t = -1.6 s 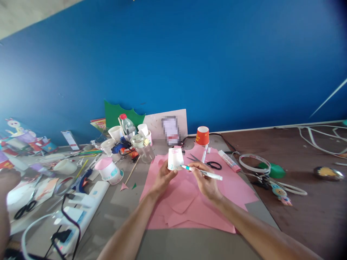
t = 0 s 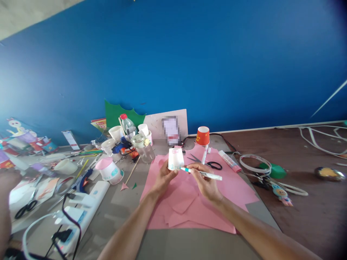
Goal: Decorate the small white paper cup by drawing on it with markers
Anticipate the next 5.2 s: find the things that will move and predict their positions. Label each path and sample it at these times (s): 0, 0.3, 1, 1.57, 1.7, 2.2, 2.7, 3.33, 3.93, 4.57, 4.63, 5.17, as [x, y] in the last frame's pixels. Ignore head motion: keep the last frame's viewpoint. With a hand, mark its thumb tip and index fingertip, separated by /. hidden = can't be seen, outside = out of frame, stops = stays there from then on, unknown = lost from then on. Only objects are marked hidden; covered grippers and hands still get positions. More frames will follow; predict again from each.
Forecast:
right hand: [192, 167]/[187, 170] [191, 167]/[187, 170] [191, 168]/[187, 172] [191, 167]/[188, 170] [192, 167]/[188, 170] [193, 167]/[189, 170] [193, 166]/[190, 169] [193, 165]/[191, 169] [193, 165]/[191, 168] [192, 166]/[189, 170] [194, 164]/[191, 168] [196, 160]/[192, 158]

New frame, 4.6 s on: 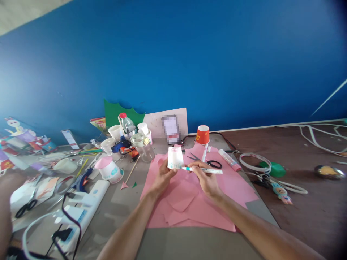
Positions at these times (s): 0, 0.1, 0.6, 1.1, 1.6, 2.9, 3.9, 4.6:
white marker with teal tip: [203, 170] [203, 169] [204, 166] [202, 171] [202, 173] stops
right hand: [192, 165]/[189, 169] [194, 163]/[191, 166] [196, 159]/[191, 157] [191, 165]/[187, 159] [194, 168]/[186, 166] [191, 171]/[184, 170] stops

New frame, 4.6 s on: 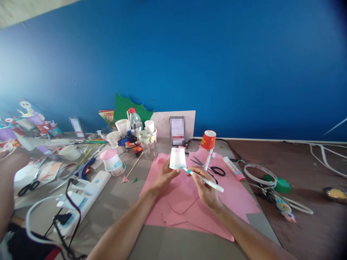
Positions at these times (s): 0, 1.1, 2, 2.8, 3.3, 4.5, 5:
white marker with teal tip: [204, 180] [202, 181] [208, 173] [206, 177] stops
right hand: [194, 172]/[188, 171] [192, 175]/[186, 173] [201, 166]/[194, 162] [197, 170]/[191, 166] [197, 170]/[192, 167] [197, 172]/[193, 169] [197, 173]/[193, 170]

